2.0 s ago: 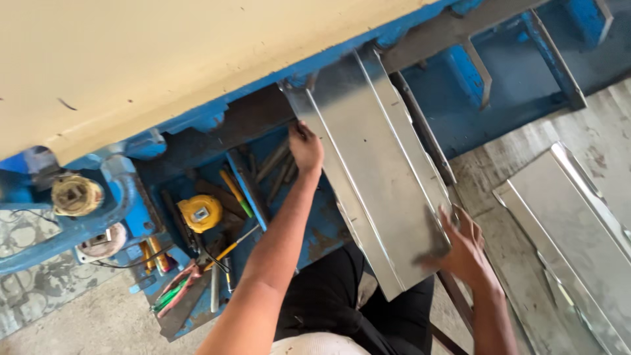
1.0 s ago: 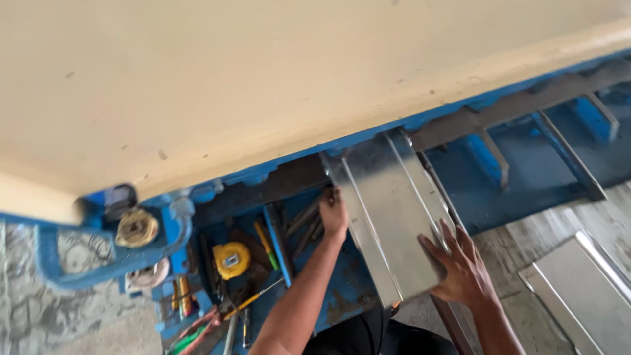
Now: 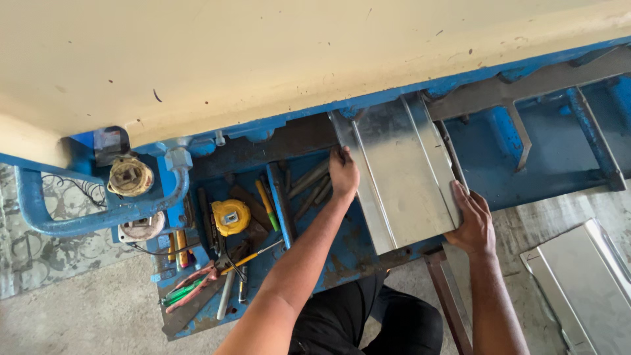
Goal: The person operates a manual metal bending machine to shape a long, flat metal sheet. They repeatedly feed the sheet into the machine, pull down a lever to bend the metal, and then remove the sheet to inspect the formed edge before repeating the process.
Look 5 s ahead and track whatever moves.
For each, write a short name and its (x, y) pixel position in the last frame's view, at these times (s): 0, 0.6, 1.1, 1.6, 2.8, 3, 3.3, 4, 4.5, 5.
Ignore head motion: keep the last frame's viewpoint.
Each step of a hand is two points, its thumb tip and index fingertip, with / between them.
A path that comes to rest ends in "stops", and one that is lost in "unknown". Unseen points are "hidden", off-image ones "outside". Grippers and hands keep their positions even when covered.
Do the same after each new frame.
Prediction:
short ribbed metal sheet: (399, 176) (400, 174) (395, 175) (393, 175) (393, 172) (392, 173) (396, 175) (380, 133) (384, 129) (385, 129)
right hand: (439, 216)/(455, 182) (441, 215)/(456, 179) (441, 222)/(458, 181) (439, 221)/(455, 181) (441, 220)/(454, 181) (440, 219)/(455, 180) (439, 218)/(455, 182) (411, 154)/(431, 114) (420, 151)/(437, 122) (418, 149)/(436, 121)

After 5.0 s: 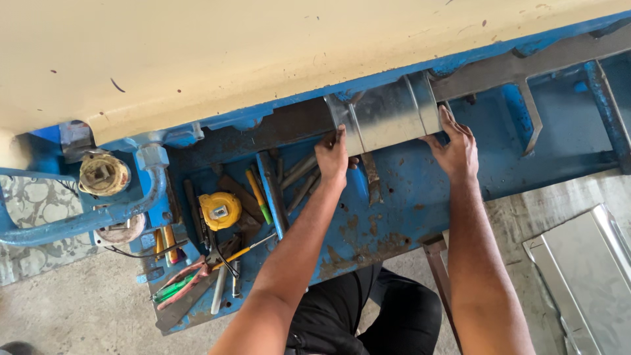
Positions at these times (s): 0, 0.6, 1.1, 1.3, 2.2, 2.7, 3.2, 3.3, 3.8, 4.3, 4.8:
left hand: (343, 126)/(346, 130) (341, 126)/(346, 132) (339, 126)/(343, 137) (339, 126)/(345, 139) (340, 126)/(343, 138) (340, 126)/(345, 140) (340, 126)/(345, 139) (340, 127)/(345, 139) (343, 126)/(346, 140) (341, 128)/(346, 137) (328, 124)/(345, 145)
right hand: (421, 137)/(443, 106) (420, 138)/(441, 107) (420, 138)/(439, 108) (419, 138)/(439, 107) (418, 137)/(437, 108) (419, 137)/(439, 109) (418, 140)/(440, 111) (418, 140)/(439, 112) (419, 142)/(442, 111) (402, 153)/(414, 134) (424, 134)/(435, 151)

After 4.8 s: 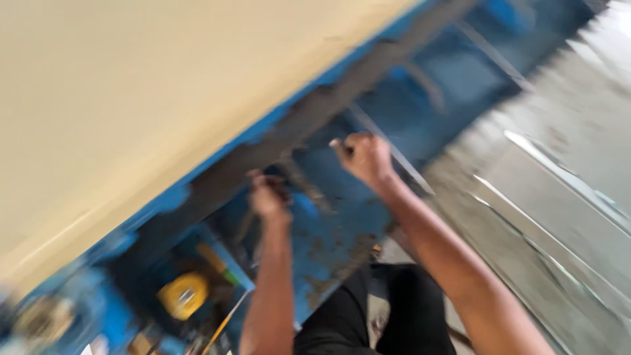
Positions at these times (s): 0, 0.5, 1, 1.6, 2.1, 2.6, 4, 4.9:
long ribbed metal sheet: (567, 222) outside outside outside outside (596, 336) (424, 272) (396, 265)
left hand: (253, 173)/(276, 183) (272, 187)/(288, 200) (288, 265)/(301, 277) (351, 285)/(358, 302) (397, 308)/(396, 311) (439, 271)/(425, 269) (321, 216)/(325, 218) (274, 178)/(275, 175)
right hand: (334, 144)/(351, 154) (469, 214)/(479, 205) (459, 231)/(458, 223) (461, 279)/(464, 266) (504, 280)/(520, 255) (481, 325)/(510, 301) (377, 301)/(383, 282) (446, 244)/(454, 222)

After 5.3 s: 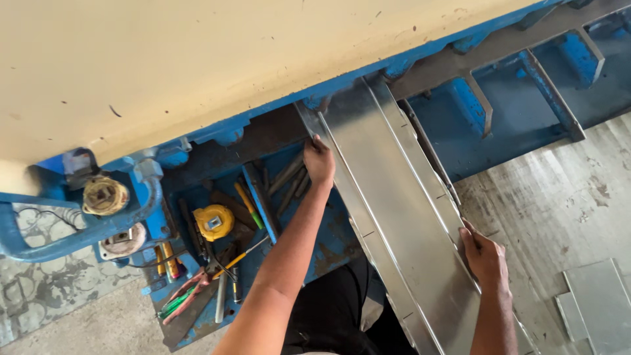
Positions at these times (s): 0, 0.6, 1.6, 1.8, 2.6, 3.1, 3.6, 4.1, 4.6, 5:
long ribbed metal sheet: (404, 222) (402, 218) (403, 216) (403, 217) (402, 220) (395, 210) (395, 209) (392, 209) (397, 216) (397, 218)
right hand: (464, 231)/(467, 223) (464, 229)/(469, 222) (462, 230)/(468, 224) (462, 230)/(467, 224) (461, 227)/(466, 223) (419, 144)/(427, 124) (404, 138)/(405, 122) stops

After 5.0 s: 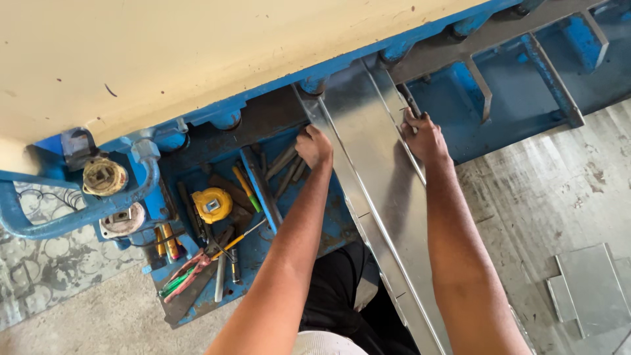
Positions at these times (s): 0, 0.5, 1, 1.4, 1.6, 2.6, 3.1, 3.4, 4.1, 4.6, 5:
long ribbed metal sheet: (396, 207) (405, 219) (404, 220) (402, 207) (401, 207) (400, 207) (399, 205) (403, 213) stops
left hand: (310, 125)/(315, 130) (316, 122)/(314, 127) (365, 234)/(361, 240) (341, 177)/(341, 190) (333, 157)/(335, 171) (317, 116)/(322, 127) stops
right hand: (403, 127)/(405, 108) (413, 140)/(425, 112) (471, 263)/(483, 245) (452, 214)/(460, 197) (441, 197)/(447, 179) (438, 185)/(442, 166) stops

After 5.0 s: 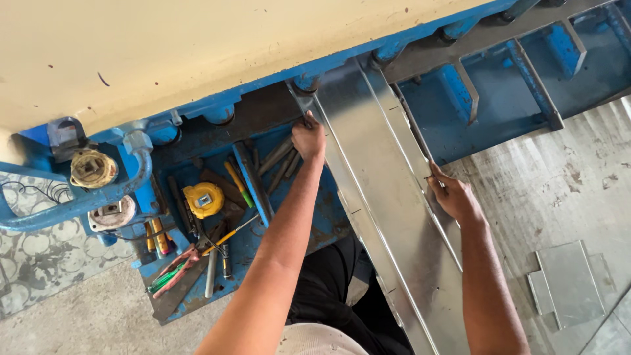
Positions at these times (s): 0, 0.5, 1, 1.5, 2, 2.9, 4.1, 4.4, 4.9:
long ribbed metal sheet: (396, 207) (396, 207) (399, 210) (392, 202) (395, 205) (386, 194) stops
left hand: (310, 111)/(314, 123) (309, 112)/(311, 123) (335, 174)/(329, 178) (304, 121)/(307, 129) (306, 112)/(312, 128) (303, 117)/(307, 118) (304, 119)/(308, 120) (303, 119)/(310, 122) (304, 117)/(307, 117)
right hand: (429, 180)/(432, 161) (437, 191)/(460, 164) (463, 254)/(473, 236) (435, 194)/(443, 179) (427, 179)/(431, 165) (420, 171)/(429, 154) (412, 158)/(439, 140) (418, 158)/(433, 146) (426, 183)/(437, 163)

